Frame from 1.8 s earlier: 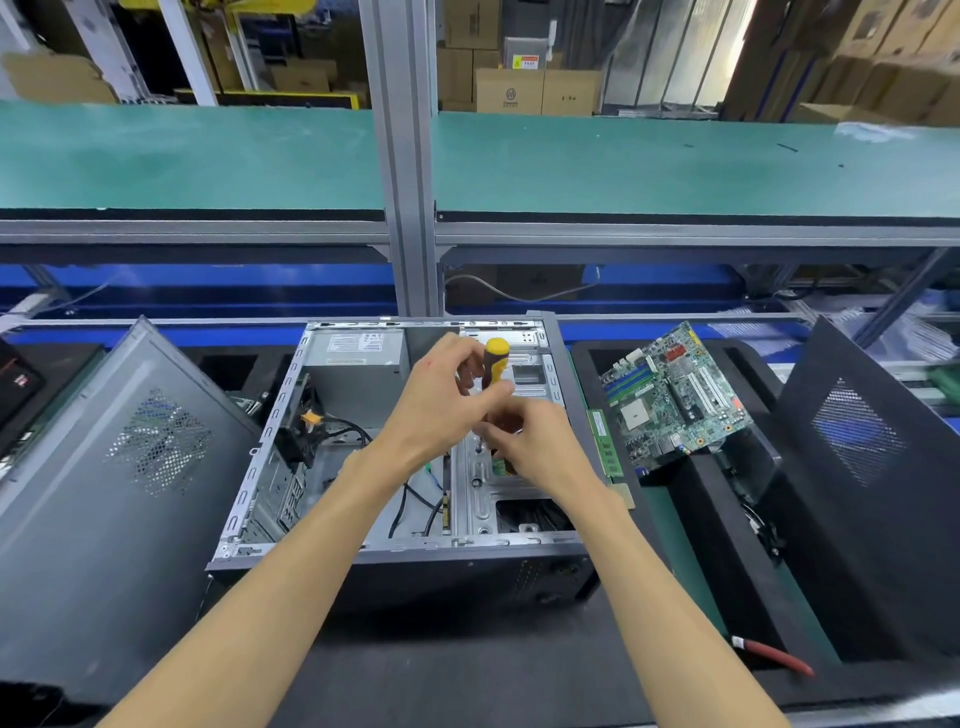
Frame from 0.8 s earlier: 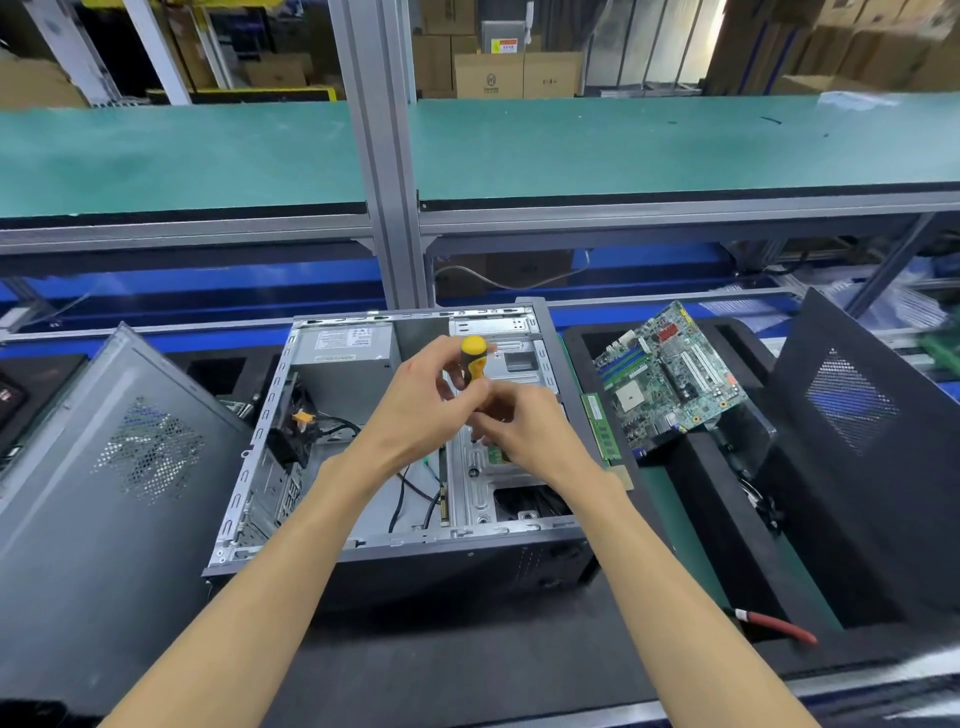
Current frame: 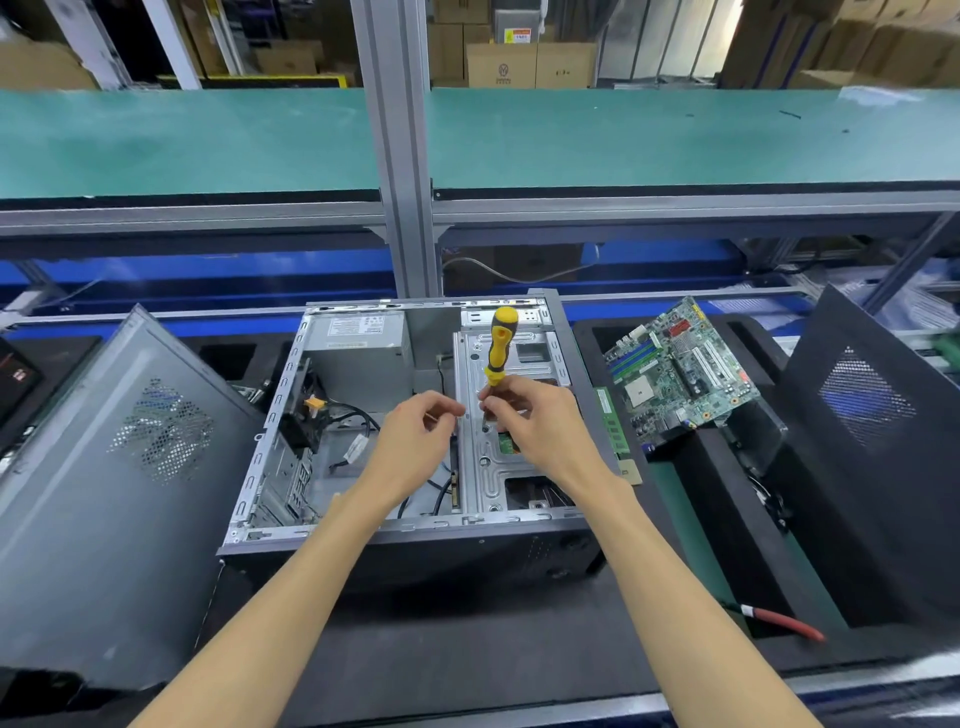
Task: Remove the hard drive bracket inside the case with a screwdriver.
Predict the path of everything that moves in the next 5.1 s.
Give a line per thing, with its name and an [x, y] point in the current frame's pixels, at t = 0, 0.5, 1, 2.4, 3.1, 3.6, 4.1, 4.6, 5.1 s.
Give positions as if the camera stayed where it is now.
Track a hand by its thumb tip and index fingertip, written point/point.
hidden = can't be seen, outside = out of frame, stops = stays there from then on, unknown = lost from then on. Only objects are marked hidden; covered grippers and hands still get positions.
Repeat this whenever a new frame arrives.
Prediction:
yellow and black screwdriver: [498, 356] [503, 354] [518, 346] [803, 562] [782, 429] [605, 369] [541, 398] [522, 420] [518, 425]
left hand: [447, 414]/[467, 412] [470, 427]/[484, 416] [493, 414]/[492, 409] [672, 581]/[684, 586] [691, 561]/[707, 555] [480, 429]/[505, 428] [481, 457]/[455, 435] [484, 469]/[461, 435] [483, 467]/[461, 435]
right hand: [489, 399]/[480, 396] [493, 396]/[484, 393] [503, 387]/[492, 382] [763, 584]/[755, 584] [728, 457]/[720, 457] [567, 408]/[562, 406] [509, 439]/[514, 429] [502, 467]/[501, 455] [499, 474]/[498, 465]

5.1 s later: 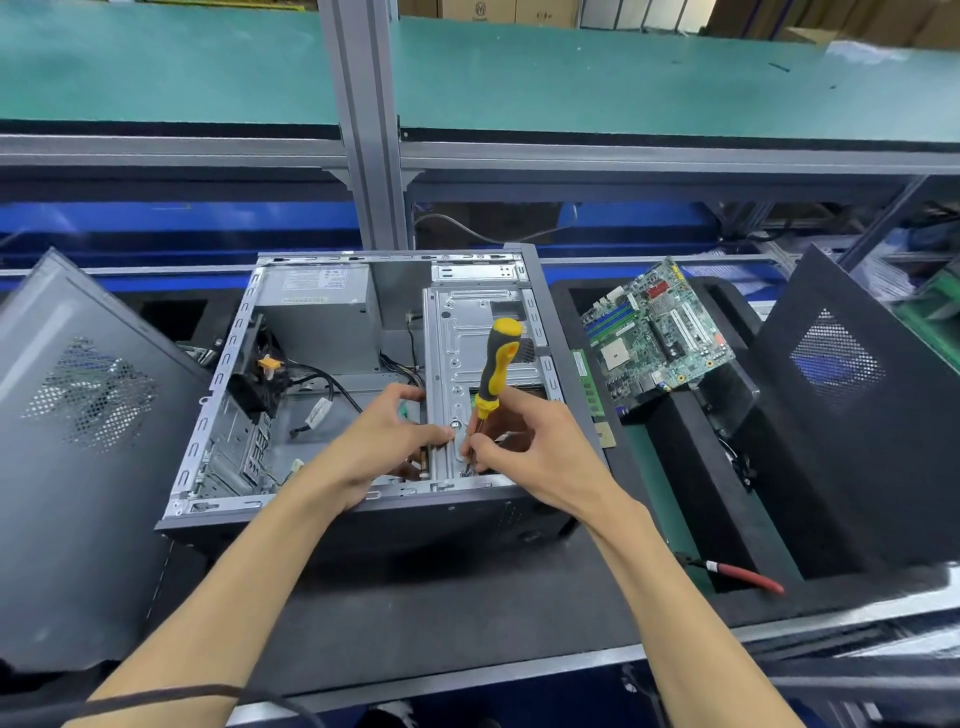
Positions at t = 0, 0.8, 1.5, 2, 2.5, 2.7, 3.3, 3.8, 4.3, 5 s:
yellow and black screwdriver: [490, 386] [466, 400] [469, 405] [481, 402] [484, 409] [480, 419] [480, 413] [476, 410] [480, 408] [473, 412]
left hand: [453, 431]/[430, 397] [494, 375]/[468, 340] [502, 370]/[502, 342] [507, 374]/[512, 342] [491, 385]/[525, 339] [514, 389]/[497, 356] [502, 384]/[513, 338] [494, 384]/[522, 347] [480, 384]/[522, 336] [507, 383]/[496, 348]
right hand: [470, 438]/[469, 429] [447, 449]/[465, 452] [452, 447]/[468, 457] [456, 443]/[470, 453] [456, 442]/[478, 453] [454, 448]/[473, 446] [464, 442]/[476, 450] [458, 439]/[468, 447] [457, 437]/[467, 448] [454, 444]/[471, 440]

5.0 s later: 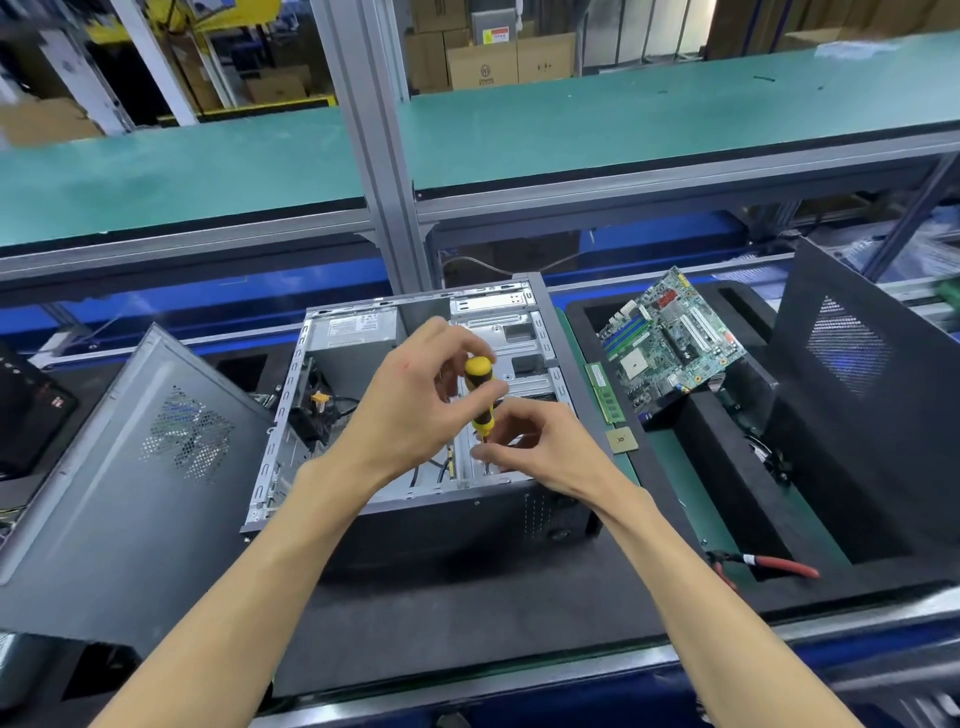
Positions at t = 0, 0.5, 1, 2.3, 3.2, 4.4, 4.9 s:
yellow and black screwdriver: [482, 413] [475, 422] [482, 413] [715, 310] [797, 480] [569, 386] [559, 396]
left hand: [503, 384]/[492, 357] [516, 377]/[491, 374] [522, 374]/[495, 350] [615, 425]/[614, 421] [683, 556]/[686, 544] [517, 441]/[519, 417] [516, 443]/[518, 419]
right hand: [470, 443]/[485, 440] [470, 446]/[483, 444] [476, 441]/[483, 442] [678, 356]/[671, 351] [776, 516]/[767, 515] [548, 422]/[542, 419] [545, 431]/[538, 432]

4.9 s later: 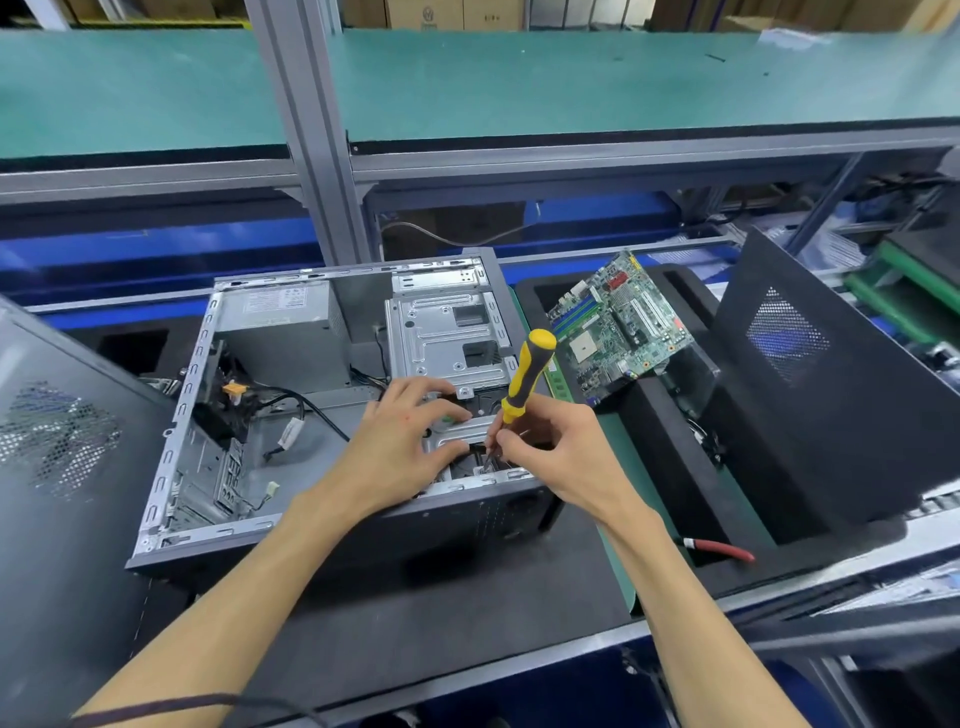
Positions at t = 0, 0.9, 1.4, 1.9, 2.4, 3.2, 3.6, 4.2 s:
yellow and black screwdriver: [519, 393] [492, 413] [492, 420] [490, 425] [491, 429] [490, 427] [481, 425] [491, 412]
left hand: [469, 443]/[471, 415] [524, 387]/[494, 357] [526, 395]/[500, 359] [533, 391]/[488, 365] [537, 399]/[506, 366] [524, 403]/[489, 368] [523, 394]/[482, 375] [510, 398]/[533, 355]
right hand: [503, 433]/[495, 434] [480, 447]/[493, 443] [480, 449]/[476, 449] [473, 453]/[493, 455] [477, 452]/[491, 463] [477, 455]/[494, 457] [473, 456]/[487, 457] [481, 444]/[482, 452]

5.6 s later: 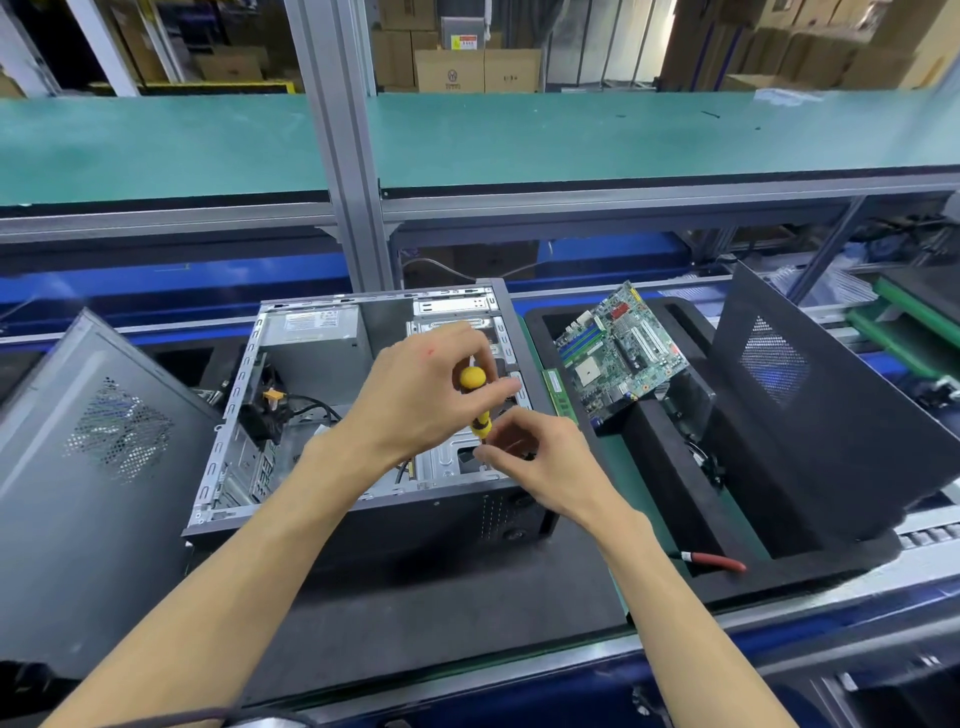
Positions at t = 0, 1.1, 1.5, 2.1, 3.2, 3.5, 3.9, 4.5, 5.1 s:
yellow and black screwdriver: [480, 419] [493, 404] [499, 405] [510, 401] [523, 396] [514, 399] [483, 417] [490, 410] [500, 421]
left hand: [520, 380]/[489, 381] [465, 322]/[457, 368] [445, 430]/[460, 438] [461, 456]/[491, 455] [436, 412]/[442, 423] [435, 411]/[444, 420] [435, 412]/[444, 421] [423, 379]/[409, 352] [513, 402]/[523, 376]
right hand: [477, 449]/[486, 448] [488, 442]/[487, 444] [493, 440]/[487, 438] [502, 438]/[492, 435] [508, 432]/[498, 430] [503, 436]/[495, 435] [485, 447]/[476, 444] stops

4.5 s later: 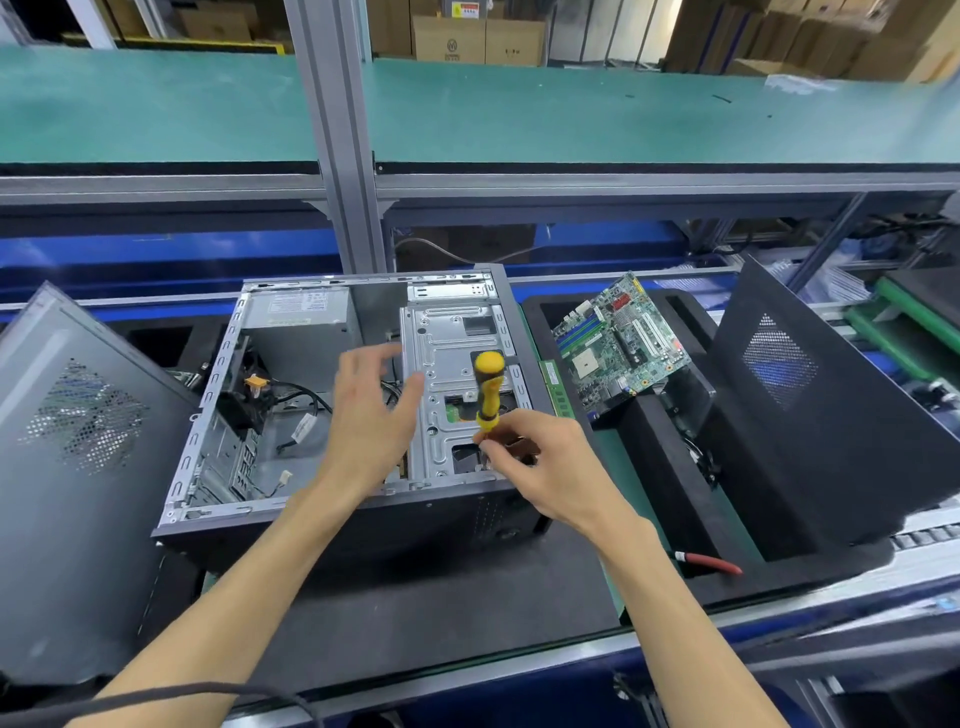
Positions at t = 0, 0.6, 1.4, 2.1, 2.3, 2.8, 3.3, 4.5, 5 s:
left hand: [418, 373]/[403, 342] [517, 405]/[529, 376] [509, 396]/[544, 375] [519, 379]/[510, 361] [495, 394]/[531, 367] [516, 397]/[527, 370] [529, 396]/[505, 374] [538, 386]/[532, 359] [520, 383]/[550, 355]
right hand: [487, 442]/[480, 437] [486, 447]/[477, 442] [484, 439]/[494, 451] [481, 445]/[470, 449] [493, 446]/[476, 451] [482, 439]/[490, 444] [484, 446]/[478, 442] [484, 442]/[489, 448] [486, 433]/[478, 428]

